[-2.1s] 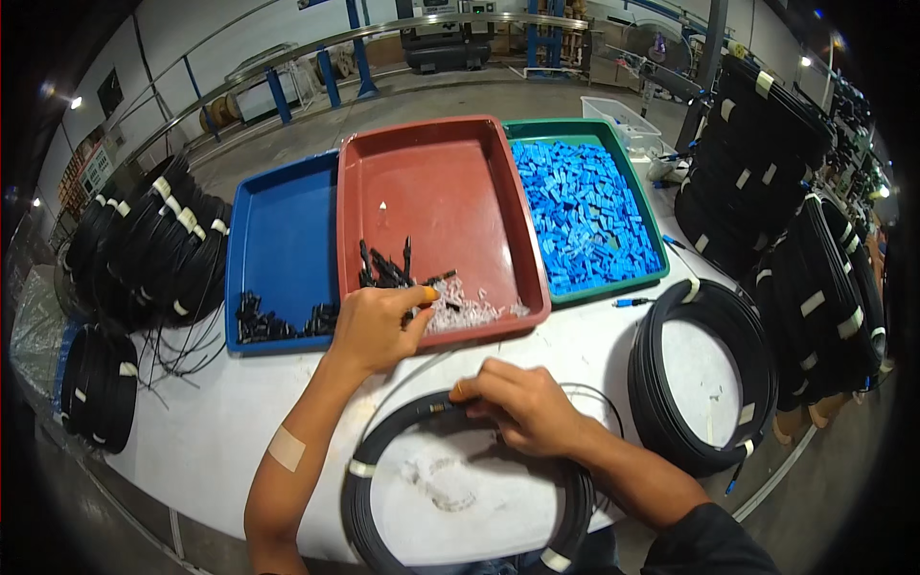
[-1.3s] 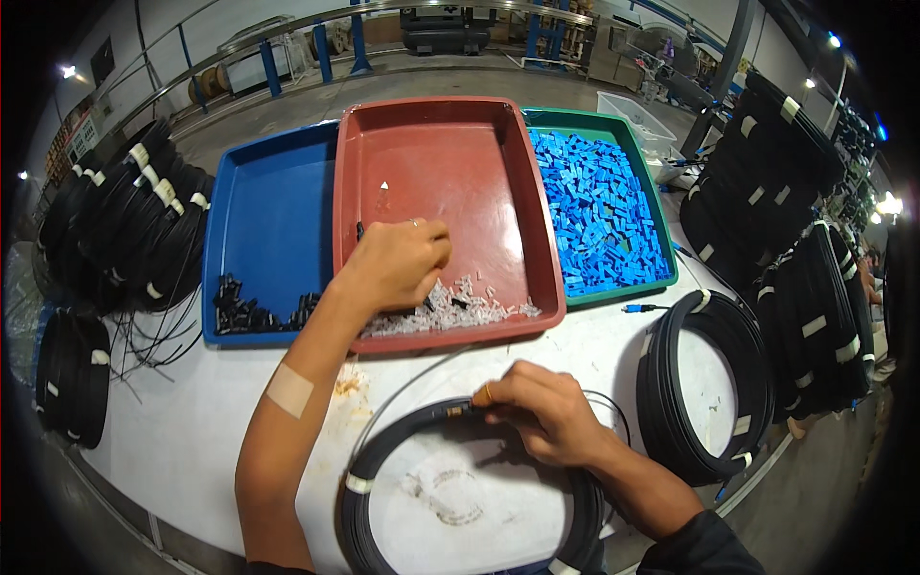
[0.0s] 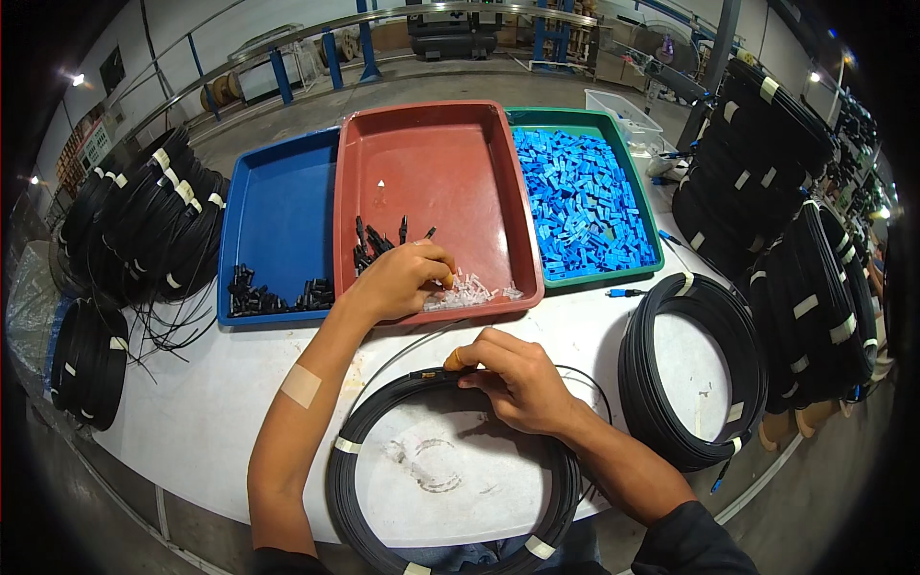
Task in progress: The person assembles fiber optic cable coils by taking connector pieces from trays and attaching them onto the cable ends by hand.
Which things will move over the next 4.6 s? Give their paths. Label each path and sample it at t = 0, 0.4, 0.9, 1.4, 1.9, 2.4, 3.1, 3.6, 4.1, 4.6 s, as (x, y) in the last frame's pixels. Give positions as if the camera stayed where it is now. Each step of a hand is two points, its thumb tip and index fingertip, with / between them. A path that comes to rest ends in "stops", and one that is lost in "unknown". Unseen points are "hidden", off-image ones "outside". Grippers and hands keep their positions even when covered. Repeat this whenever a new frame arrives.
small translucent white dust cap: hidden hidden hidden hidden hidden hidden (410, 282) (421, 360) stops
left hand: (431, 290)/(446, 285) (401, 270)/(418, 259) (392, 269)/(409, 257) (382, 282)/(397, 270) (401, 291)/(417, 281) (453, 286)/(462, 281) (404, 288)/(404, 278) (407, 363)/(409, 354) (415, 375)/(416, 362) (422, 379)/(420, 358)
right hand: (465, 381)/(455, 365) (466, 381)/(455, 363) (463, 381)/(451, 366) (463, 382)/(451, 366) (464, 382)/(452, 365) (469, 388)/(456, 369) (475, 355)/(468, 339) (479, 359)/(469, 347) stops

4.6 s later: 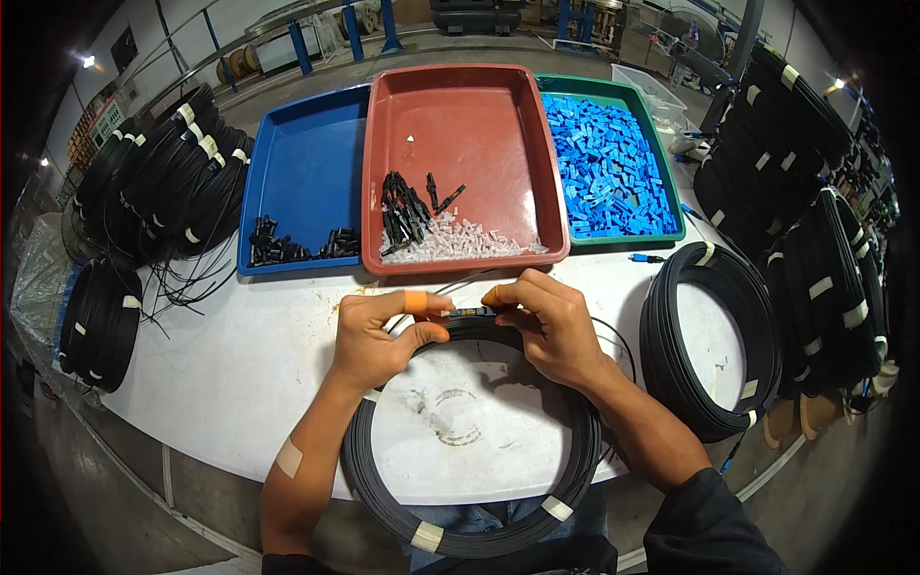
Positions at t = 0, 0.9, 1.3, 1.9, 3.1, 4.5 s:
left hand: (446, 327)/(446, 305) (453, 351)/(452, 307) (452, 349)/(453, 304) (454, 350)/(459, 321) (459, 251)/(452, 217) (617, 201)/(632, 193)
right hand: (508, 315)/(493, 299) (501, 335)/(486, 319) (501, 330)/(484, 316) (496, 330)/(484, 315) (472, 332)/(464, 320) (490, 351)/(476, 337)

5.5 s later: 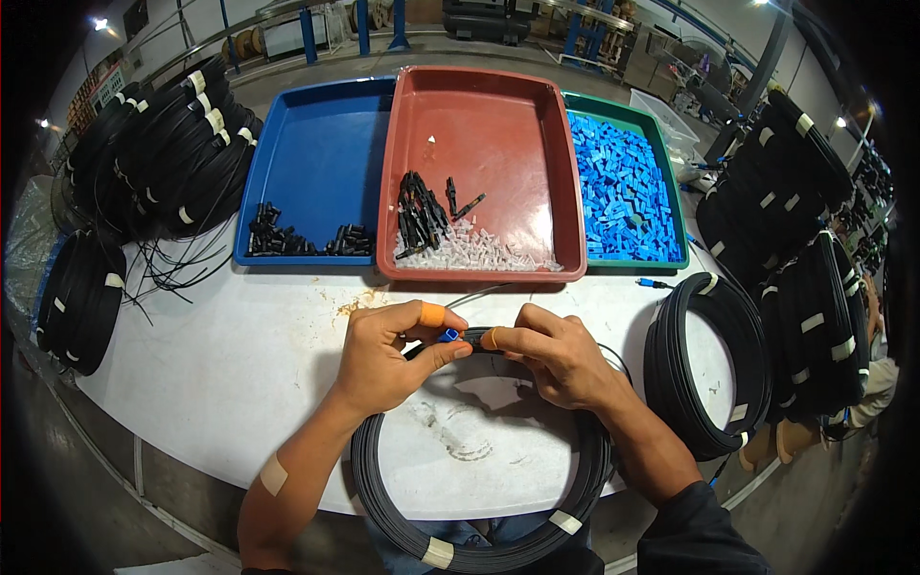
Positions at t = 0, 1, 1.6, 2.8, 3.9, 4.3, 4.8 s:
blue connector housing: (448, 336) (441, 336) (435, 336) (462, 343) (478, 339) (482, 346) hidden
left hand: (463, 351)/(456, 325) (454, 351)/(452, 326) (448, 344)/(440, 328) (478, 362)/(467, 318) (471, 355)/(471, 338) (472, 357)/(470, 345) (473, 363)/(470, 353)
right hand: (524, 369)/(481, 336) (514, 361)/(479, 330) (522, 328)/(514, 314) (505, 349)/(504, 329) (497, 349)/(495, 330) (512, 345)/(506, 335) (502, 348)/(503, 336)

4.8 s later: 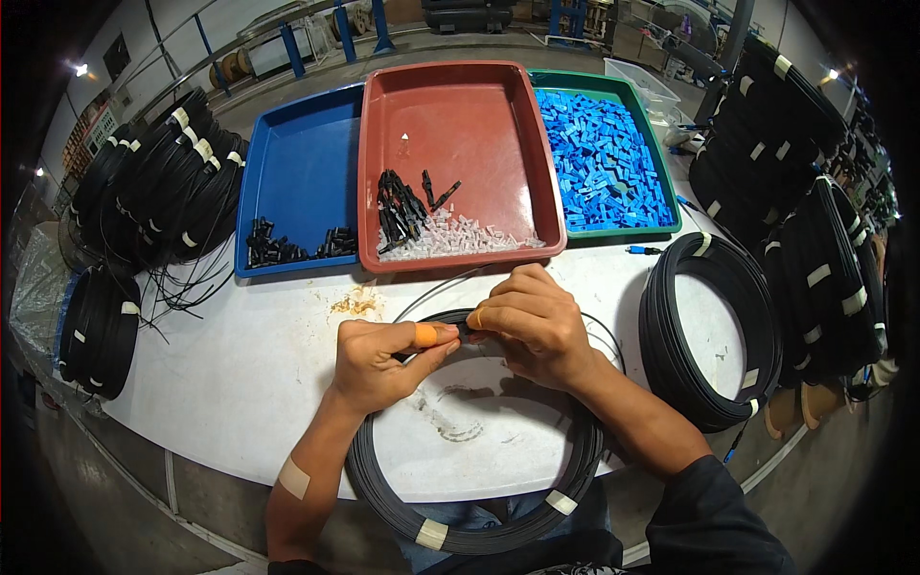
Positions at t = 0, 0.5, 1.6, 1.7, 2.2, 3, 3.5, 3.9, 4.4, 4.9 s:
left hand: (451, 346)/(446, 337) (442, 353)/(449, 345) (444, 353)/(438, 351) (446, 356)/(440, 353) (444, 356)/(439, 356) (442, 361)/(447, 360) (445, 358)/(445, 357) (442, 361)/(447, 355) stops
right hand: (479, 329)/(475, 317) (477, 340)/(473, 327) (466, 348)/(465, 335) (467, 352)/(467, 336) (470, 348)/(468, 333) (471, 353)/(470, 340) (477, 345)/(473, 334) (474, 348)/(468, 333) stops

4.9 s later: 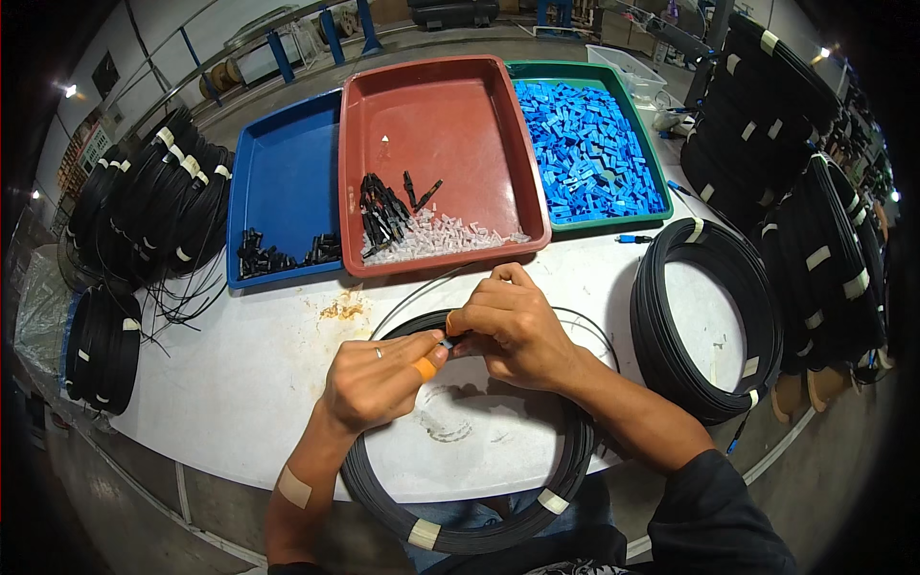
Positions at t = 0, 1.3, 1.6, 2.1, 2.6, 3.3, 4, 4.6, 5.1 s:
black taped fiber optic cable coil: (467, 433) (466, 431) (468, 432) (467, 431) (467, 432) (464, 431) (465, 432) (469, 423) (420, 469)
blue connector housing: (447, 344) hidden hidden hidden hidden hidden hidden hidden (400, 330)
left hand: (432, 353)/(435, 350) (429, 357)/(436, 353) (439, 359)/(440, 356) (433, 356)/(437, 356) (430, 354)/(429, 355) (432, 354)/(429, 357) (431, 366)/(432, 350) (371, 538)/(346, 500) (368, 572)/(382, 547)
right hand: (459, 346)/(455, 332) (465, 344)/(459, 332) (465, 352)/(456, 336) (467, 350)/(453, 334) (469, 348)/(454, 331) (469, 344)/(455, 331) (458, 350)/(449, 328) (475, 349)/(457, 294) (472, 373)/(436, 327)

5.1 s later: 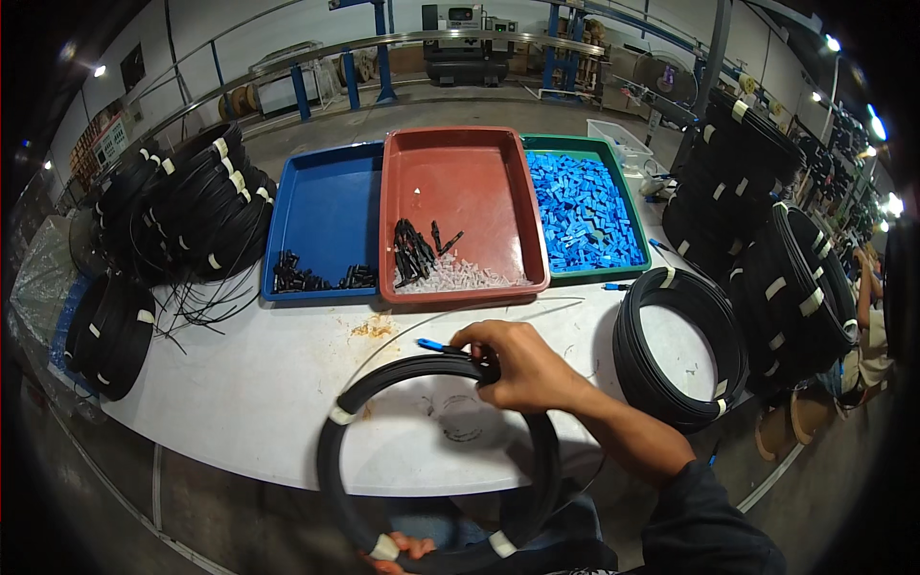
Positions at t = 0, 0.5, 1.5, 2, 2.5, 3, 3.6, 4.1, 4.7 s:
black taped fiber optic cable coil: (438, 464) (429, 470) (482, 460) (480, 461) (482, 454) (466, 451) (466, 435) (452, 428) (468, 443)
blue connector housing: (430, 345) (502, 354) hidden hidden hidden hidden hidden hidden hidden
left hand: (379, 566)/(391, 545) (313, 566)/(301, 560) (490, 532)/(507, 539) (518, 572)/(504, 544) (514, 569)/(493, 527) (455, 560)/(447, 512) (378, 455)/(379, 427) (296, 281)/(298, 272) (352, 262)/(351, 253)
right hand: (487, 383)/(459, 345) (441, 398)/(419, 327) (510, 338)/(512, 311) (433, 335)/(435, 312) (425, 340)/(413, 315) (444, 327)/(433, 307) (433, 332)/(430, 322) (434, 352)/(433, 341) (438, 330)/(437, 325)

